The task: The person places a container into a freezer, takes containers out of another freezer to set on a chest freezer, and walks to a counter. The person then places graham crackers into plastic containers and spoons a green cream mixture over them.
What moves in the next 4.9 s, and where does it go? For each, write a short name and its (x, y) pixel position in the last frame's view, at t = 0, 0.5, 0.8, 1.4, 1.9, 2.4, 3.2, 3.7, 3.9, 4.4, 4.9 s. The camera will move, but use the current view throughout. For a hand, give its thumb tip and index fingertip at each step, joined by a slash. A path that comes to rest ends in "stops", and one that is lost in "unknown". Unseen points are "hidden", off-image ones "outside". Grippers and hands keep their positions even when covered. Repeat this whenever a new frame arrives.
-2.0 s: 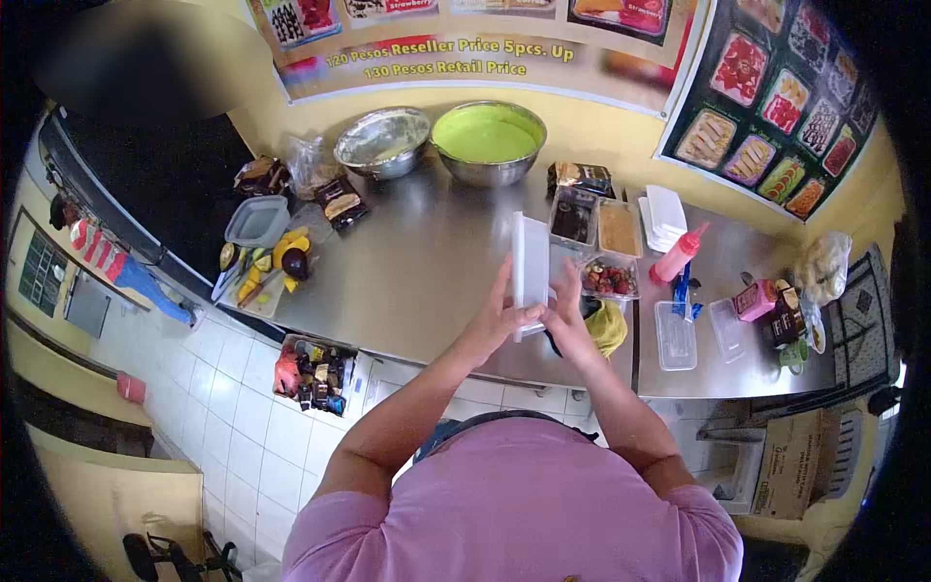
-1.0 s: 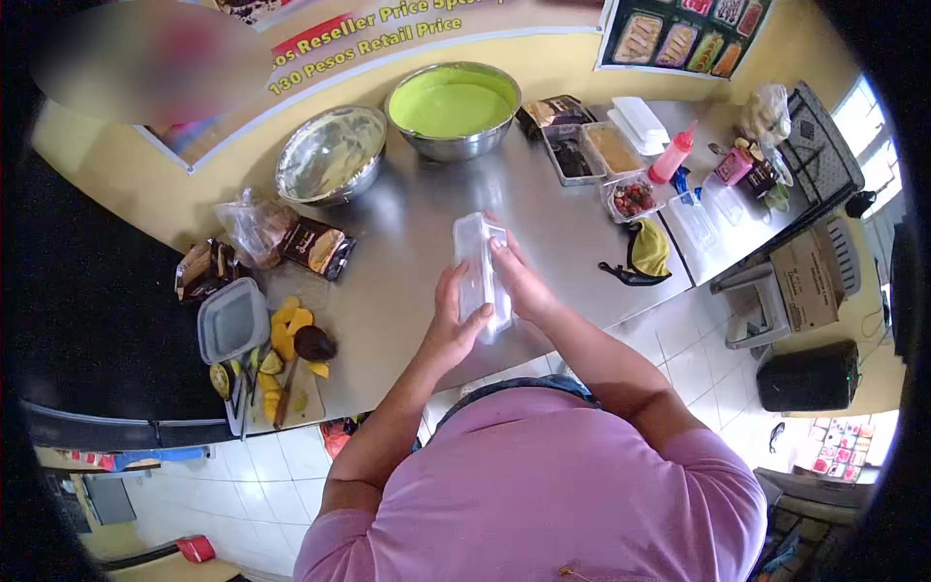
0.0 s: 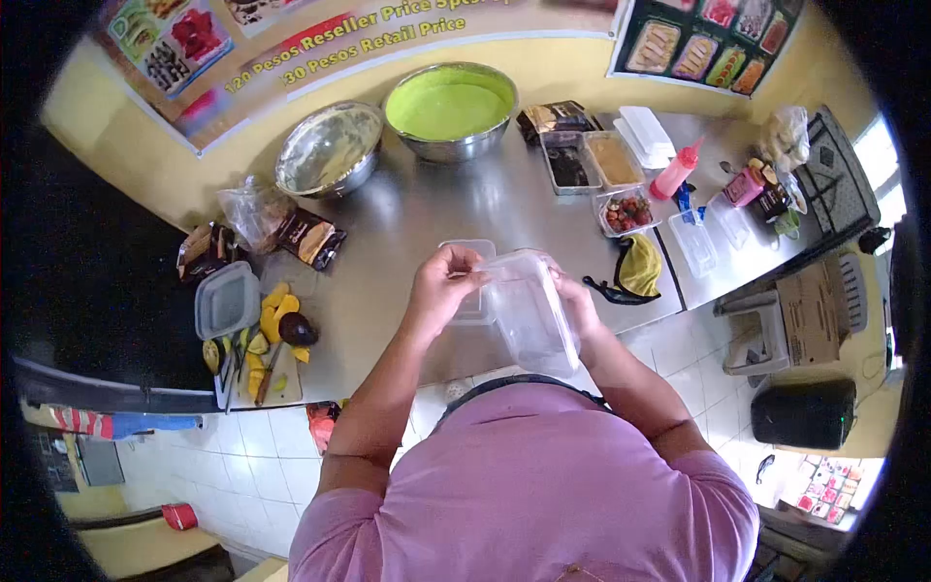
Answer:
clear plastic container: (465, 279) (465, 279) (465, 279) (465, 279) (465, 279) (444, 294) (423, 313) stops
clear plastic container: (534, 311) (570, 299) (566, 293) (579, 241) (600, 266) (558, 286) (426, 293) stops
clear plastic container: (528, 311) (566, 295) (563, 280) (527, 275) (440, 207) (458, 206) stops
stack of graham crackers: hidden hidden hidden hidden hidden hidden hidden hidden hidden (169, 252) (225, 302)
left hand: (485, 276)/(476, 264) (528, 273)/(514, 258) (516, 278)/(497, 268) (463, 306)/(448, 286) (392, 233)/(381, 231) (467, 322)/(460, 312) (209, 274)/(204, 256) (202, 238)/(209, 234) (200, 240)/(203, 237) (166, 255)/(162, 238) (227, 321)/(220, 286)
right hand: (552, 273)/(521, 257) (593, 265)/(559, 251) (588, 247)/(550, 244) (603, 210)/(567, 211) (644, 239)/(596, 238) (581, 258)/(566, 261) (529, 264)/(545, 244) (630, 438)/(649, 432) (611, 430)/(633, 417) (614, 336)/(631, 314) (521, 270)/(536, 242)

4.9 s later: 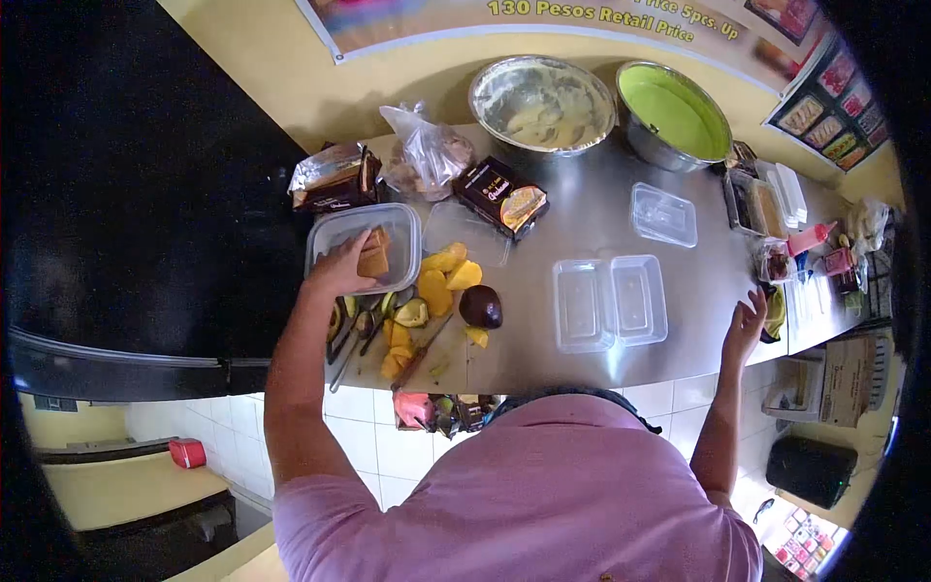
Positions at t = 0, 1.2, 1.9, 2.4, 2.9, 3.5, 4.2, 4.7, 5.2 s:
clear plastic container: (637, 300) (637, 300) (637, 300) (637, 300) (647, 307) (740, 246) (746, 160) (732, 144) (750, 210)
cream-coated spoon: hidden hidden hidden hidden hidden (664, 128) (723, 65) (733, 128) (676, 126)
stack of graham crackers: (372, 255) (633, 291) (588, 288) (560, 259) hidden hidden hidden hidden hidden
left hand: (371, 279)/(367, 231) (644, 306)/(629, 294) (598, 297)/(580, 289) (563, 280)/(551, 263) (372, 154)/(358, 154) (654, 110)/(651, 111) (702, 70)/(694, 65) (707, 118)/(710, 114) (666, 118)/(659, 117)
right hand: (741, 307)/(759, 288) (669, 323)/(671, 295) (641, 335)/(633, 308) (615, 334)/(607, 307) (672, 274)/(672, 269) (765, 276)/(765, 251) (759, 187)/(759, 177) (739, 177)/(742, 164) (764, 247)/(767, 229)

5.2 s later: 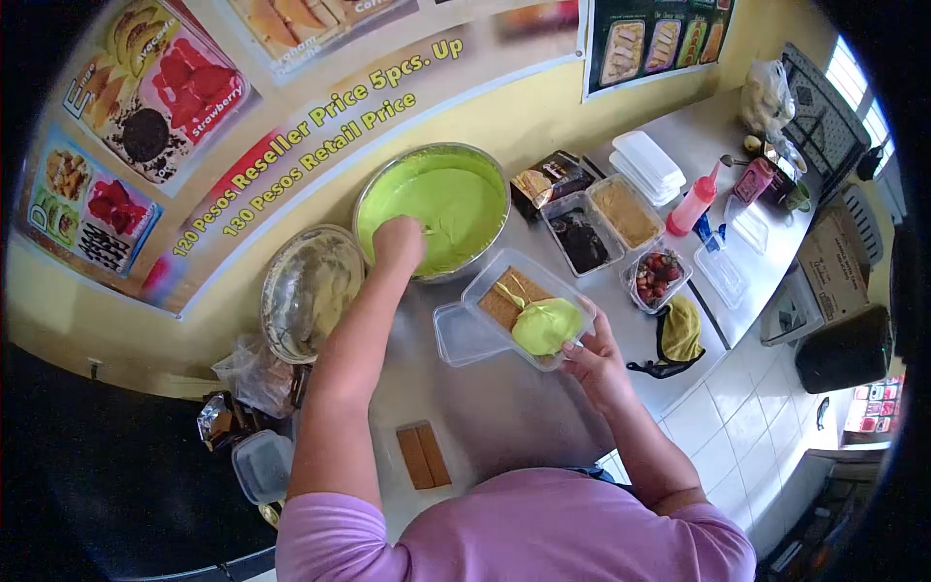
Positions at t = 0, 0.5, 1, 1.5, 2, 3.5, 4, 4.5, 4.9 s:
clear plastic container: (423, 455) (423, 455) (423, 455) (423, 455) (423, 455) (477, 401) (475, 264) (483, 276) (537, 317)
clear plastic container: (528, 308) (487, 271) (449, 307) (455, 370) (482, 410) (517, 403) stops
cream-coated spoon: (432, 231) (392, 190) (444, 350) (411, 381) (446, 500) (431, 211) (389, 145) (434, 233) (432, 226)
left hand: (413, 235)/(409, 237) (357, 236)/(359, 224) (385, 387)/(396, 373) (370, 410)/(374, 399) (396, 487)/(405, 482) (415, 217)/(415, 216) (351, 209)/(353, 192) (384, 266)/(388, 257) (414, 228)/(413, 227)
right hand: (565, 347)/(579, 300) (526, 311)/(539, 265) (491, 355)/(506, 303) (501, 435)/(516, 374) (517, 396)/(489, 379) (517, 369)/(499, 365) (534, 255)/(513, 244) (545, 275)/(520, 261) (583, 340)/(576, 309)

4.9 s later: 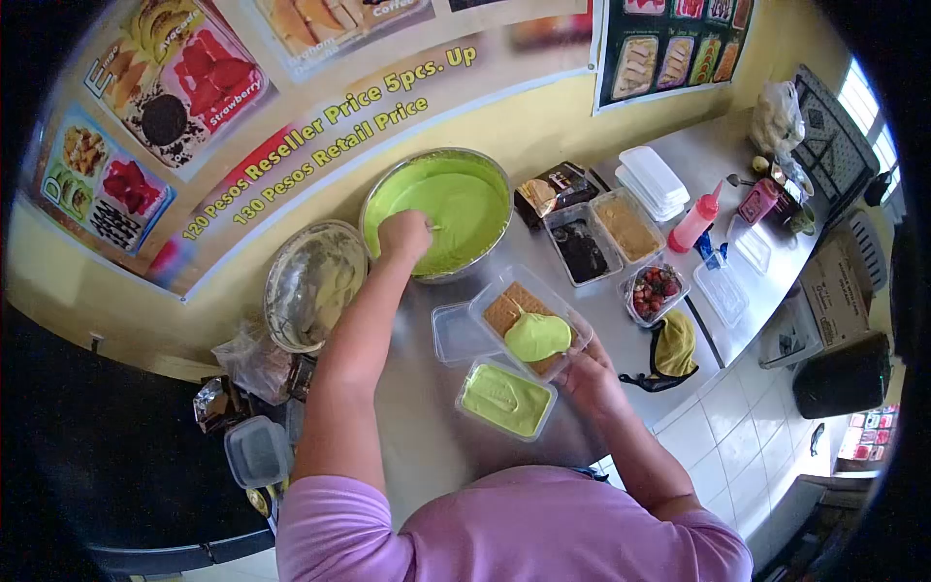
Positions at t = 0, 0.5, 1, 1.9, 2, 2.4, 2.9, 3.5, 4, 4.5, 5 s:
clear plastic container: (529, 322) (495, 275) (447, 316) (448, 422) (447, 422) (442, 361) (482, 375) (414, 454) (412, 451) (402, 444) (402, 444)
cream-coated spoon: (436, 228) (408, 176) (421, 344) (400, 479) (393, 477) (401, 393) (414, 255) hidden hidden hidden hidden
single graham cracker: hidden hidden hidden hidden hidden hidden hidden hidden hidden (229, 400) (331, 440)
left hand: (419, 229)/(418, 228) (370, 217)/(372, 207) (367, 377)/(372, 366) (348, 466)/(354, 461) (337, 472)/(345, 466) (365, 421)/(364, 409) (385, 265)/(381, 259) (369, 449)/(365, 447) (364, 438)/(360, 438) (225, 417)/(208, 400) (318, 470)/(320, 460)
right hand: (574, 347)/(570, 317) (534, 306)/(536, 273) (487, 361)/(487, 317) (477, 391)/(452, 378) (473, 389)/(448, 380) (494, 395)/(496, 357) (535, 397)/(531, 374) (429, 493)/(427, 439) (426, 496)/(412, 435) (418, 475)/(408, 436) (419, 473)/(429, 441)

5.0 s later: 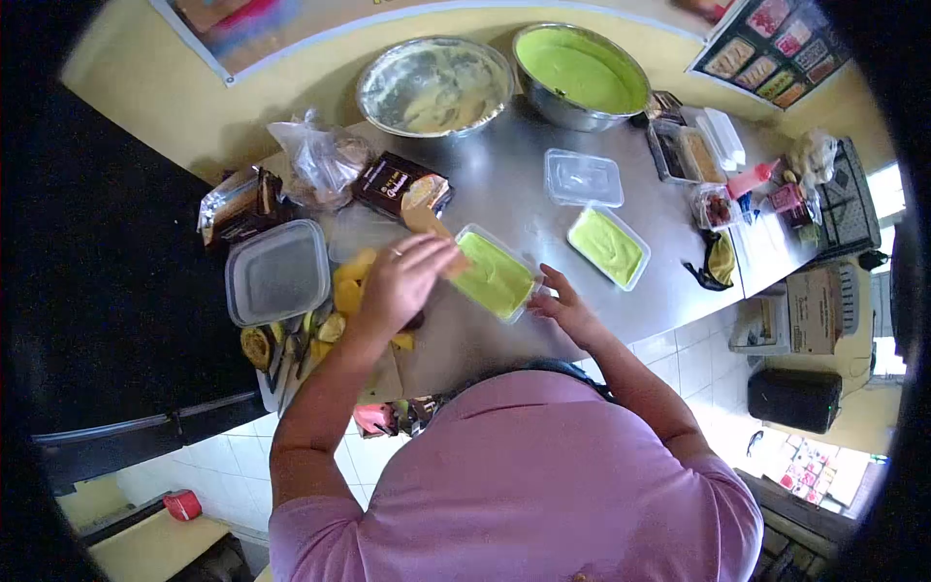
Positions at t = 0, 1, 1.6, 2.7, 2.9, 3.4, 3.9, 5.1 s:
clear plastic container: (608, 246) (608, 246) (608, 246) (608, 246) (608, 246) (608, 246) (608, 246) (576, 285)
single graham cracker: (436, 240) (492, 264) stops
stack of graham crackers: hidden hidden hidden (232, 190) (216, 181) (285, 271) (257, 256) (542, 243)
left hand: (434, 266)/(451, 247) (220, 222)/(232, 206) (244, 204)/(238, 192) (223, 203)/(219, 181) (213, 201)/(199, 178) (283, 284)/(277, 270) (256, 276)/(247, 266) (547, 238)/(546, 236)
right hand: (537, 296)/(542, 265) (689, 288)/(691, 268) (686, 275)/(692, 255) (673, 264)/(679, 239) (672, 261)/(677, 237) (634, 238)/(638, 208) (626, 211)/(631, 183) (605, 293)/(595, 291)

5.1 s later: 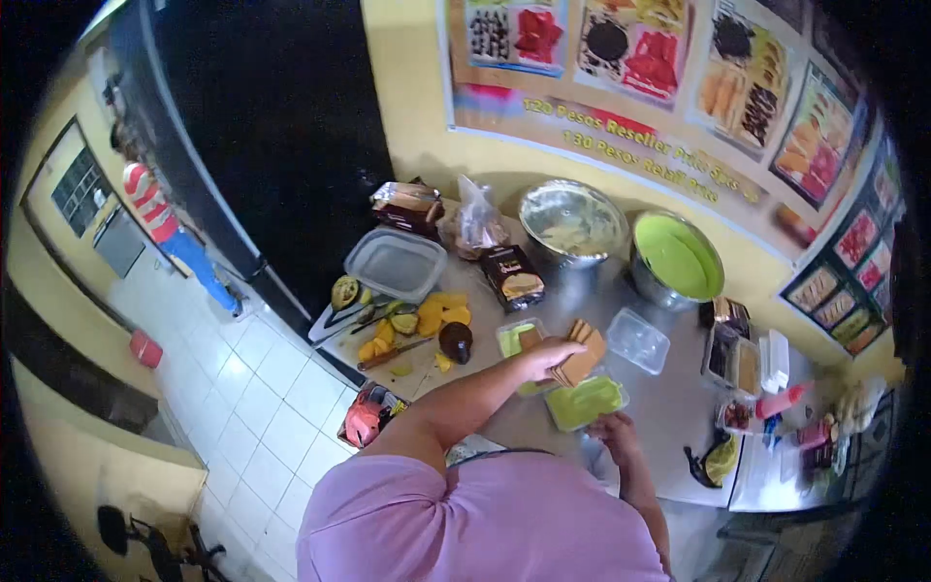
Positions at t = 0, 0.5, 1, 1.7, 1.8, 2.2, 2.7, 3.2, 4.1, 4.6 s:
stack of graham crackers: (579, 352) (607, 384) (592, 393) (595, 397) (607, 385) (575, 377) (525, 346) (515, 361) hidden hidden
left hand: (583, 347)/(585, 352) (592, 398)/(597, 375) (593, 388)/(589, 390) (590, 407)/(592, 382) (598, 405)/(601, 377) (582, 378)/(578, 362) (522, 353)/(522, 335) (498, 350)/(524, 357) (481, 248)/(483, 234) (613, 369)/(613, 367)
right hand: (604, 416)/(598, 413) (604, 419)/(598, 418) (637, 420)/(629, 420) (633, 402)/(631, 396) (637, 401)/(635, 393) (618, 416)/(618, 409) (601, 412)/(600, 404) (575, 390)/(576, 378) (537, 403)/(540, 407) (598, 424)/(612, 419)

